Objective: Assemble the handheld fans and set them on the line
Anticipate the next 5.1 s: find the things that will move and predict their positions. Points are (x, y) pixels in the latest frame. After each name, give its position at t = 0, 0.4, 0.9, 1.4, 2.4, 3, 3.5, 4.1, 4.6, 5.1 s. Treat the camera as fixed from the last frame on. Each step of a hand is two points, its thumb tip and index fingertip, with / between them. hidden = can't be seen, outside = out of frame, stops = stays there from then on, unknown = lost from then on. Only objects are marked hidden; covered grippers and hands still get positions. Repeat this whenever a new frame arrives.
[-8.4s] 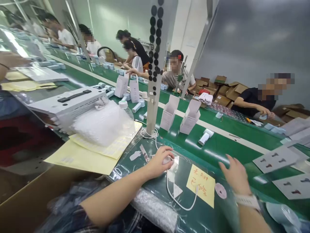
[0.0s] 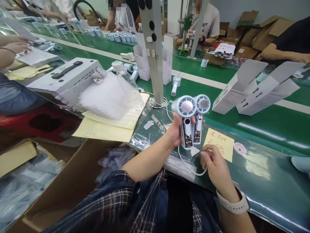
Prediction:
light blue handheld fan: (200, 116) (197, 117) (191, 116) (198, 120) (240, 142) (234, 142) (231, 146) (230, 147) (235, 140) (234, 142)
light blue handheld fan: (186, 119) (180, 119) (171, 118) (180, 125) (210, 129) (210, 131) (209, 132) (212, 134) (210, 129) (207, 127)
white charging cable: (190, 170) (179, 161) (183, 169) (185, 167) (199, 165) stops
left hand: (174, 113)/(194, 123) (169, 114)/(191, 127) (164, 112)/(187, 126) (165, 126)/(189, 135) (211, 149)/(211, 132) (213, 150)/(209, 138) (212, 147)/(210, 135) (214, 146)/(208, 136) (215, 141)/(203, 130) (211, 138)/(201, 128)
right hand: (201, 149)/(200, 152) (191, 152)/(188, 156) (192, 151)/(188, 156) (197, 149)/(194, 157) (229, 153)/(226, 147) (223, 153)/(222, 146) (223, 154)/(219, 147) (226, 153)/(220, 149) (238, 145)/(231, 142) (243, 143)/(225, 140)

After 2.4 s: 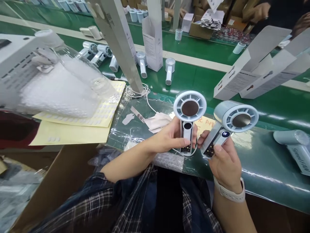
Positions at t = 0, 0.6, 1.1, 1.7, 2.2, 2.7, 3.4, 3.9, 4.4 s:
light blue handheld fan: (227, 127) (220, 128) (218, 134) (216, 134) (222, 125) (221, 128) (225, 132) (237, 134) (231, 133)
light blue handheld fan: (188, 120) (191, 122) (191, 123) (191, 123) (189, 120) (186, 118) (200, 125) (199, 122) (205, 126)
left hand: (194, 142)/(195, 121) (196, 144)/(193, 129) (195, 140)/(194, 124) (197, 138)/(193, 125) (200, 130)/(189, 119) (196, 127)/(186, 116) (205, 147)/(202, 126) (197, 130)/(199, 118) (204, 140)/(191, 124)
right hand: (215, 141)/(212, 135) (208, 143)/(208, 134) (209, 144)/(205, 135) (211, 142)/(206, 138) (224, 131)/(218, 128) (230, 129)/(211, 127) (232, 135)/(216, 130) (249, 137)/(225, 129) (239, 132)/(235, 123)

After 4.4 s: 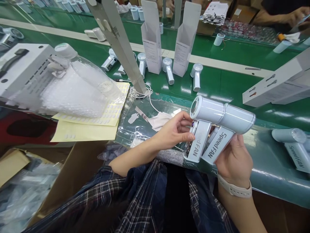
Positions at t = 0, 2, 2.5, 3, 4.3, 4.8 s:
light blue handheld fan: (227, 131) hidden hidden hidden (203, 126) (301, 132)
light blue handheld fan: (202, 126) (111, 111) (100, 99) (141, 105) (200, 122) (273, 127)
left hand: (199, 138)/(190, 124) (139, 107)/(156, 87) (135, 129)/(134, 109) (163, 107)/(161, 98) (191, 113)/(201, 109) (199, 119)/(196, 106)

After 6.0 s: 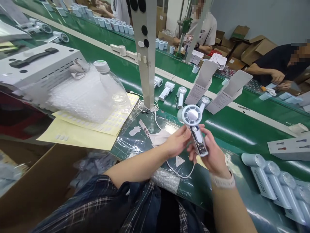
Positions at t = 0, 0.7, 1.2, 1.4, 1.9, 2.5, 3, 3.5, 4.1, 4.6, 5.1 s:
light blue handheld fan: (195, 128) (189, 131) (191, 137) (185, 134) (181, 134) (183, 139) (185, 135) (193, 148) (152, 136) stops
light blue handheld fan: (203, 105) (206, 129) (202, 134) (197, 131) (194, 128) (197, 134) (197, 131) (206, 144) (191, 143) (186, 154) (187, 160)
white charging cable: (182, 177) (182, 177) (176, 183) (177, 181) (168, 170) (173, 175) (191, 171) stops
left hand: (192, 128)/(199, 127) (184, 118)/(194, 130) (181, 124)/(194, 134) (175, 121)/(188, 134) (175, 130)/(188, 138) (167, 133)/(188, 144) (181, 132)/(189, 139) (197, 154)/(198, 154) (124, 122)/(127, 122) (123, 126)/(123, 128) (173, 149)/(167, 150)
right hand: (205, 133)/(196, 130) (217, 141)/(213, 141) (188, 161)/(190, 165) (184, 167)/(182, 166) (187, 157)/(182, 167) (192, 160)/(187, 170) (202, 160)/(199, 153) (199, 161)/(198, 146) (183, 157)/(188, 149) (183, 168)/(187, 155) (184, 175)/(186, 160)

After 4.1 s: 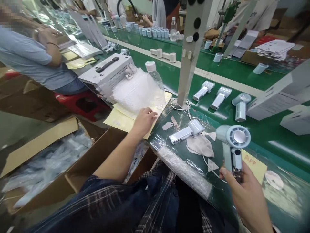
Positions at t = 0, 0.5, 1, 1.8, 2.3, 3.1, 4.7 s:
light blue handheld fan: (234, 149) (226, 157) (227, 163) (208, 160) (222, 159) (225, 175) hidden
light blue handheld fan: (241, 106) (241, 106) (241, 106) (241, 106) (241, 106) (241, 106) (277, 122)
left hand: (158, 116)/(160, 116) (156, 120)/(156, 121) (214, 150)/(206, 149) (217, 156)/(216, 137) (134, 108)/(139, 109) unknown
right hand: (220, 163)/(225, 155) (221, 175)/(226, 161) (224, 183)/(225, 167) (205, 182)/(212, 166) (215, 173)/(218, 166) (232, 200)/(230, 185) (273, 142)/(279, 136)

